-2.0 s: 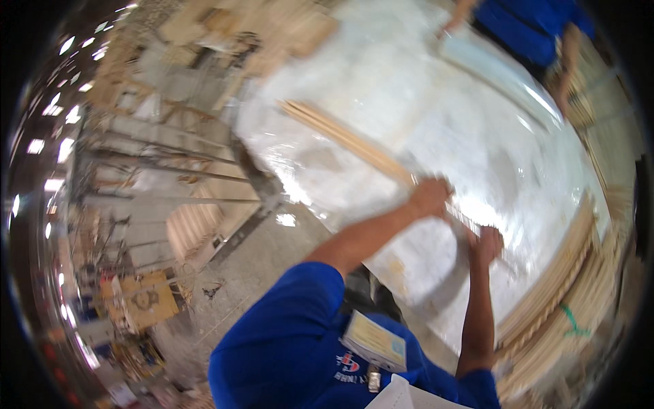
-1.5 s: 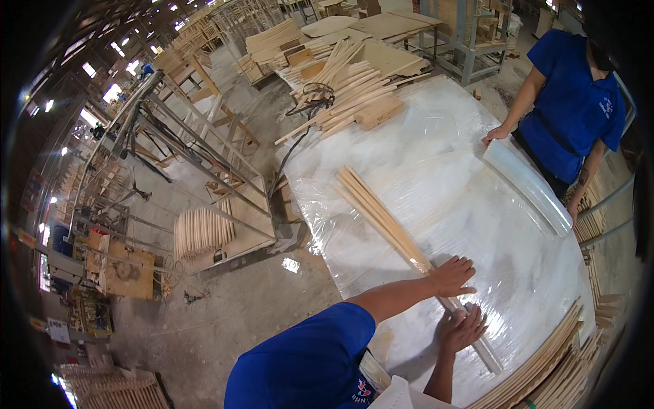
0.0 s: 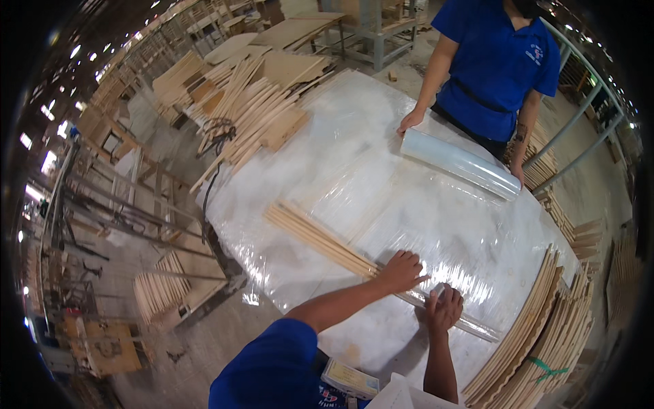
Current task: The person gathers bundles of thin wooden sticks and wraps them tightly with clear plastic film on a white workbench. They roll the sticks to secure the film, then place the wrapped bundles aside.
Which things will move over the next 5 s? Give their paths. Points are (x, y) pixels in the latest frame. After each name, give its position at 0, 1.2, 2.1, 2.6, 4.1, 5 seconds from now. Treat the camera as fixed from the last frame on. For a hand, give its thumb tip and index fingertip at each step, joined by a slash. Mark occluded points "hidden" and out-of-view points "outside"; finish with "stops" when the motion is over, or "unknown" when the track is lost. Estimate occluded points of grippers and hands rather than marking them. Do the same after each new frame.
bundle of thin wooden sticks: (386, 278) (402, 282) (382, 300) (405, 261) (405, 262) (393, 272)
left hand: (428, 280)/(418, 269) (389, 281)/(389, 263) (402, 304)/(398, 275) (422, 272)/(416, 254) (409, 276)/(406, 248) (415, 255)/(406, 238)
right hand: (435, 290)/(447, 283) (449, 264)/(469, 260) (407, 324)/(430, 313) (453, 254)/(471, 245) (423, 277)/(441, 276) (428, 271)/(454, 257)

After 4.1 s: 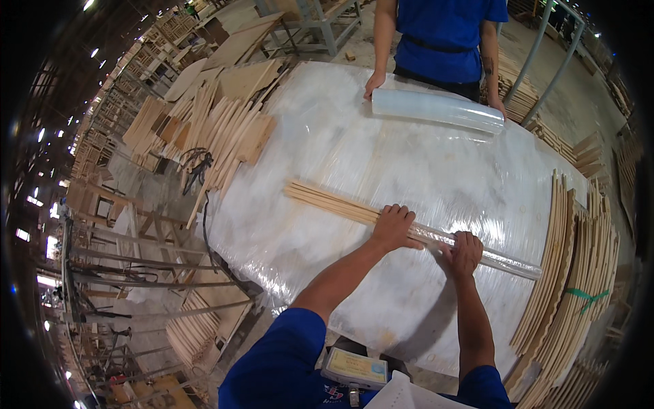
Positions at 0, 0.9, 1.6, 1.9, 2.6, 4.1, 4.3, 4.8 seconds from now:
bundle of thin wooden sticks: (415, 231) (406, 244) (422, 260) (428, 270) (438, 217) (445, 246) (424, 292) (431, 263)
left hand: (424, 243)/(412, 216) (423, 221)/(408, 207) (408, 266)/(394, 244) (402, 260)/(394, 233) (427, 224)/(413, 201) (415, 241)/(405, 220) (393, 289)/(386, 269) (412, 242)/(403, 224)
right hand: (437, 240)/(455, 234) (441, 233)/(463, 211) (434, 274)/(459, 262) (418, 288)/(446, 264) (439, 215)/(460, 207) (423, 247)/(445, 239) (404, 296)/(429, 287) (442, 239)/(462, 220)

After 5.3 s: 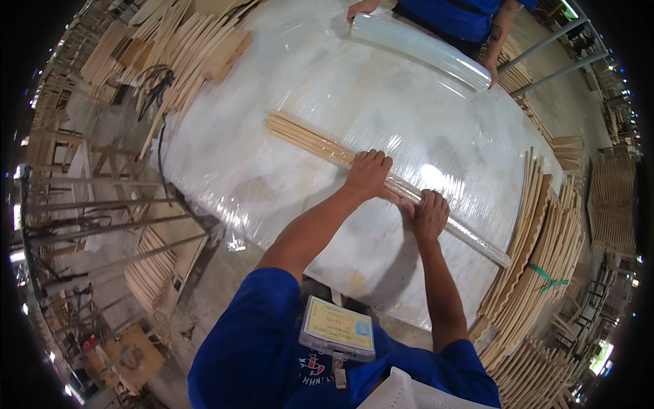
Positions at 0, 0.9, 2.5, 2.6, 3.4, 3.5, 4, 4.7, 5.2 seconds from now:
bundle of thin wooden sticks: (394, 184) (391, 177) (398, 146) (393, 150) (381, 169) (381, 167) (379, 179) (366, 187) (386, 157)
left hand: (398, 201)/(386, 166) (398, 140)/(374, 111) (389, 167)/(374, 135) (387, 168)/(372, 136) (395, 128)/(375, 114) (401, 130)/(385, 123) (381, 202)/(374, 162) (382, 164)/(364, 159) (391, 176)/(381, 141)
right hand: (405, 197)/(424, 189) (406, 193)/(427, 183) (431, 159)/(447, 161) (427, 166)/(446, 165) (417, 176)/(433, 158) (420, 170)/(435, 154) (398, 202)/(423, 192) (408, 188)/(425, 170) (421, 167)/(435, 165)

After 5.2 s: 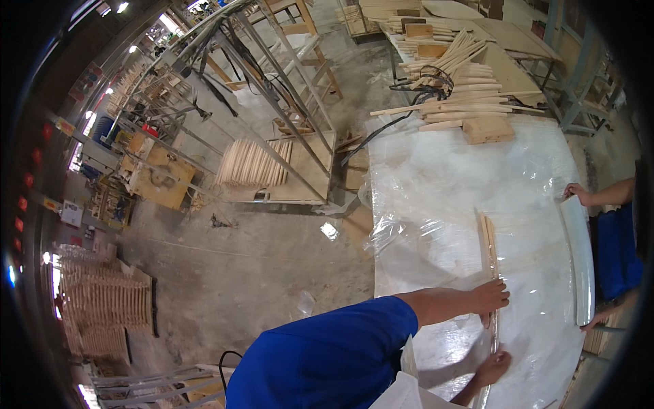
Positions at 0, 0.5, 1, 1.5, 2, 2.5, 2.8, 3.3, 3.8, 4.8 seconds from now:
bundle of thin wooden sticks: (494, 315) (451, 331) (490, 325) (493, 337) (461, 339) (498, 335) (486, 330) (456, 336) (492, 336) (475, 344)
left hand: (483, 329)/(504, 303) (439, 334)/(467, 307) (513, 315)/(514, 296) (480, 328)/(497, 304) (460, 333)/(493, 304) (487, 338)/(509, 316) (473, 337)/(497, 313) (451, 342)/(479, 318) (478, 343)/(500, 320) (474, 338)/(490, 311)
right hand: (501, 344)/(506, 351) (450, 352)/(460, 359) (506, 336)/(522, 340) (486, 338)/(494, 350) (454, 345)/(478, 354) (526, 339)/(531, 344) (479, 343)/(493, 351) (442, 356)/(468, 363) (517, 346)/(529, 350) (487, 350)/(498, 353)

